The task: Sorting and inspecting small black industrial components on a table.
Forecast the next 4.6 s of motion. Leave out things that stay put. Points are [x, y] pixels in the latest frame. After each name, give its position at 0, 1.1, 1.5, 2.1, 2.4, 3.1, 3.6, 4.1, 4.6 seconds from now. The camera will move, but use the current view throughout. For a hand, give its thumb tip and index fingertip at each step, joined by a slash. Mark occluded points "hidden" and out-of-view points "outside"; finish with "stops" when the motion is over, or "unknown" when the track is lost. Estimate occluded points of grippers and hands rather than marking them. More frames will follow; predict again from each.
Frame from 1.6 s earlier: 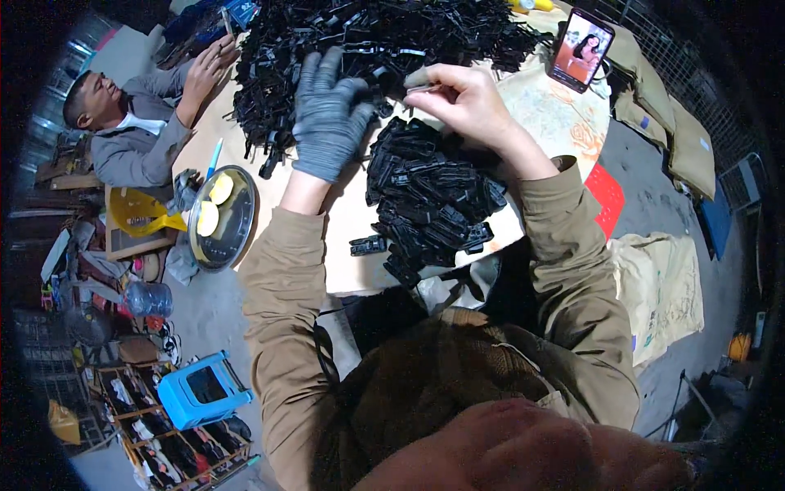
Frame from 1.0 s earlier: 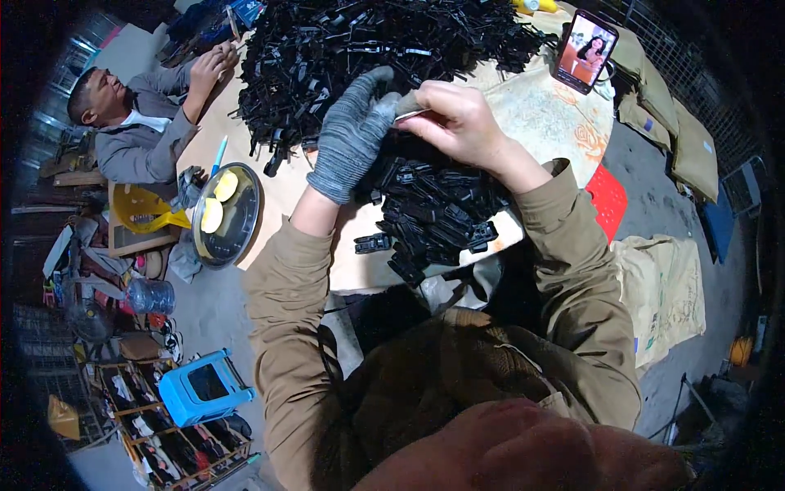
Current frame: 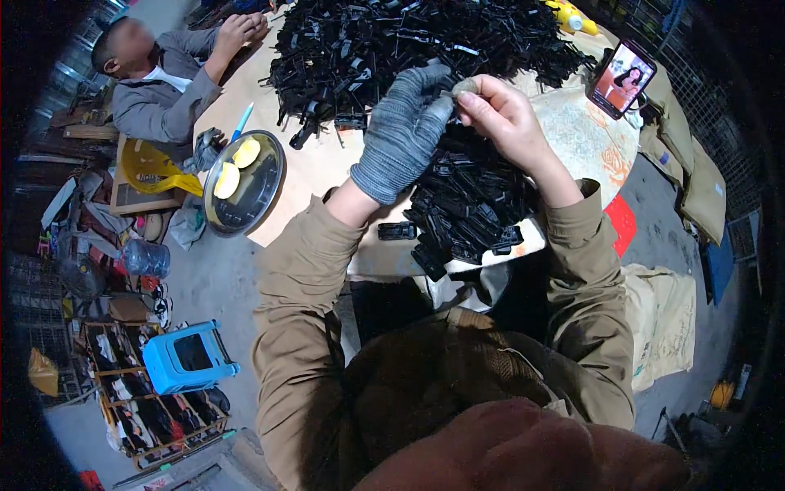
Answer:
small metal trimming blade: [451, 97] [456, 93] [457, 92] [477, 107] [481, 92] hidden hidden hidden [477, 88]
black plastic clip: [438, 96] [444, 100] [442, 85] [434, 91] [455, 95] [439, 98] [438, 110] [436, 100] hidden
left hand: [446, 102]/[440, 75] [453, 106]/[447, 84] [457, 98]/[439, 61] [427, 87]/[434, 61] [463, 116]/[463, 77] [463, 114]/[451, 81] [461, 123]/[452, 101] [453, 110]/[448, 91] [420, 93]/[431, 72]
right hand: [462, 97]/[454, 99] [461, 103]/[461, 116] [464, 97]/[460, 89] [469, 116]/[469, 106] [466, 101]/[473, 93] [462, 105]/[460, 115] [460, 115]/[465, 128] [464, 103]/[456, 110] [475, 91]/[480, 83]

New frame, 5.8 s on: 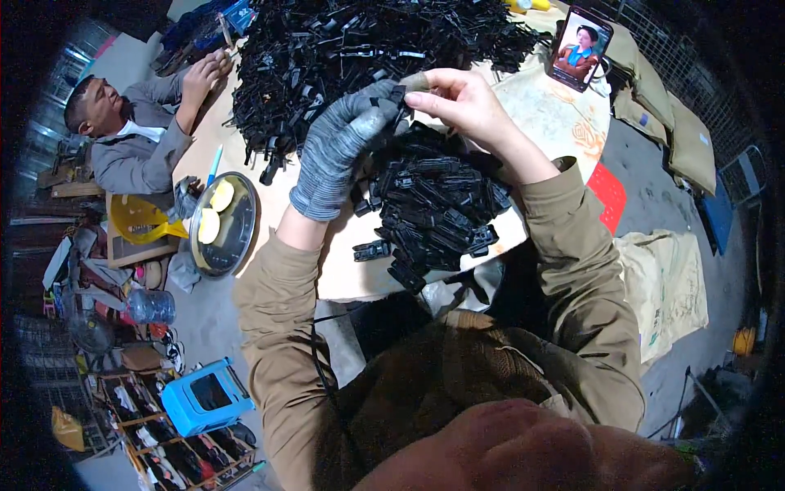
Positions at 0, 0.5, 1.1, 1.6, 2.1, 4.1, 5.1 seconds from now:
small metal trimming blade: [415, 91] [407, 108] [403, 117] [400, 124] hidden [429, 104] [403, 137]
black plastic clip: [395, 97] [387, 117] [376, 126] [379, 125] [411, 127] hidden hidden
black plastic clip: hidden hidden hidden hidden hidden [364, 187] [380, 140]
left hand: [379, 112]/[391, 101] [399, 137]/[398, 96] [399, 134]/[385, 110] [401, 131]/[372, 77] [398, 147]/[418, 116] [343, 189]/[359, 166] [413, 165]/[396, 97]
right hand: [407, 101]/[398, 90] [414, 103]/[403, 103] [397, 124]/[404, 138] [392, 135]/[393, 115] [423, 104]/[414, 99] [428, 108]/[426, 110] [398, 159]/[390, 136]

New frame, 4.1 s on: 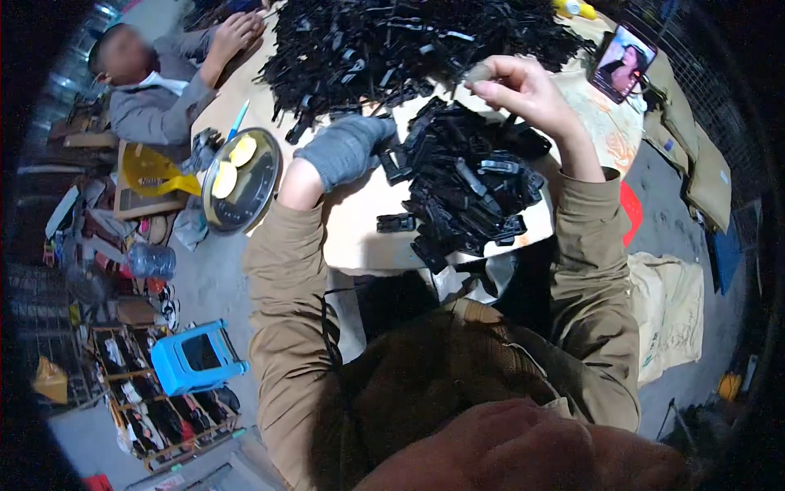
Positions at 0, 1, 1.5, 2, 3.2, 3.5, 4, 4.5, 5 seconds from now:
small metal trimming blade: [476, 86] [448, 112] [455, 111] [461, 92] [452, 99] [453, 93] [455, 84] [464, 82] [472, 81]
black plastic clip: [394, 160] [425, 111] [420, 81] [433, 96] [425, 108] [457, 107] [441, 97] [425, 98] hidden
left hand: [372, 159]/[391, 138] [456, 142]/[446, 72] [444, 107]/[423, 58] [458, 126]/[444, 68] [454, 122]/[437, 57] [448, 134]/[454, 95] [447, 115]/[435, 103] [445, 106]/[436, 80] [446, 119]/[449, 77]
right hand: [474, 89]/[471, 91] [440, 133]/[435, 110] [447, 125]/[447, 112] [449, 102]/[454, 100] [446, 106]/[445, 84] [472, 88]/[461, 79] [462, 92]/[446, 78] [452, 99]/[452, 108] [469, 87]/[470, 98]

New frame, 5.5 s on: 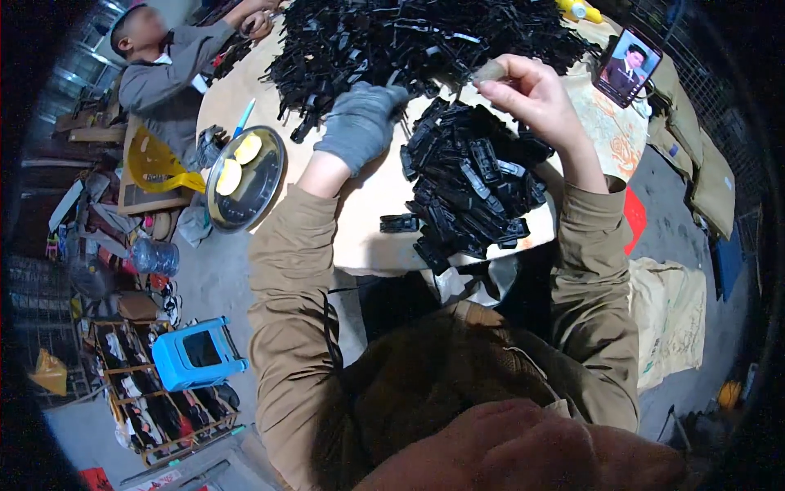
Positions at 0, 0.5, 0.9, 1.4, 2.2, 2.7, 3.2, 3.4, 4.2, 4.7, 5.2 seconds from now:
small metal trimming blade: [486, 81] [448, 122] [464, 91] [444, 95] [455, 95] [459, 88] [463, 82] [471, 79] [501, 69] [474, 83] [455, 111]
black plastic clip: [407, 91] [427, 89] [439, 86] [432, 89] [436, 93] [473, 101] [442, 91] [433, 90] hidden hidden hidden
black plastic clip: hidden hidden hidden hidden hidden hidden hidden hidden hidden [419, 88] [412, 70]
left hand: [392, 109]/[401, 94] [437, 103]/[433, 79] [459, 118]/[446, 60] [445, 104]/[440, 64] [454, 104]/[445, 70] [454, 118]/[452, 82] [449, 112]/[436, 99] [454, 105]/[442, 77] [416, 94]/[417, 51] [414, 106]/[413, 70] [412, 80]/[403, 42]
right hand: [480, 89]/[477, 84] [451, 130]/[449, 116] [450, 104]/[457, 100] [455, 92]/[447, 97] [457, 89]/[456, 88] [483, 86]/[477, 77] [473, 87]/[456, 78] [462, 97]/[457, 98] [508, 64]/[495, 73] [471, 84]/[474, 87] [445, 125]/[439, 91]

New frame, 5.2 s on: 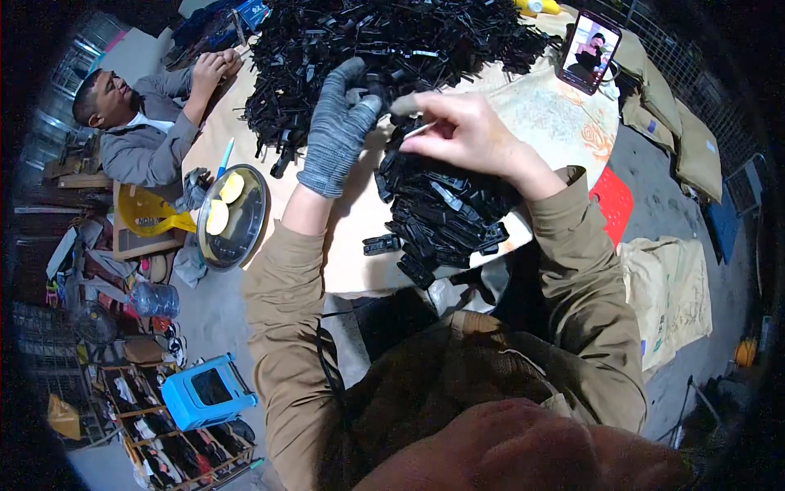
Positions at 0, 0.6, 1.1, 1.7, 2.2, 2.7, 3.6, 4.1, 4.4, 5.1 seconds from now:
small metal trimming blade: [420, 129] [411, 142] [426, 112] hidden hidden hidden hidden hidden hidden hidden
black plastic clip: [375, 93] [406, 99] [411, 111] [396, 107] [402, 112] [398, 96] [400, 113] [394, 116] [399, 113] hidden
left hand: [376, 103]/[364, 66] [405, 112]/[374, 70] [428, 140]/[414, 81] [414, 119]/[399, 81] [413, 119]/[405, 90] [404, 108]/[390, 75] [424, 129]/[412, 83] [418, 126]/[409, 100] [422, 123]/[407, 85] [381, 107]/[376, 77]
right hand: [412, 144]/[402, 111] [414, 144]/[416, 131] [420, 120]/[423, 117] [421, 111]/[418, 118] [420, 111]/[424, 127] [416, 115]/[420, 115] [423, 105]/[420, 109] [415, 117]/[421, 132] [426, 100]/[419, 111] [452, 82]/[440, 71]

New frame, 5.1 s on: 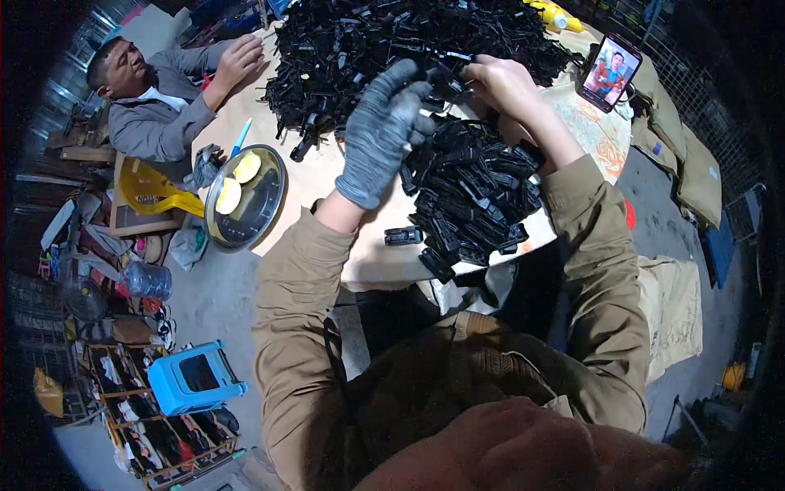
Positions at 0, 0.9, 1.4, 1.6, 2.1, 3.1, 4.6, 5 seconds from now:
small metal trimming blade: hidden [441, 117] hidden hidden hidden hidden [483, 90] [455, 114]
black plastic clip: [449, 83] [420, 98] [423, 92] [419, 98] [433, 96] [426, 100] hidden hidden
left hand: [421, 100]/[415, 71] [428, 116]/[424, 69] [441, 107]/[414, 76] [442, 109]/[425, 83] [437, 103]/[423, 75] [447, 118]/[435, 79] [445, 157]/[462, 135] [434, 117]/[434, 95]
right hand: [478, 86]/[468, 74] [437, 126]/[439, 119] [445, 98]/[441, 104] [441, 101]/[439, 109] [440, 99]/[442, 105] [450, 99]/[448, 115] [479, 91]/[480, 88] [449, 121]/[461, 116]

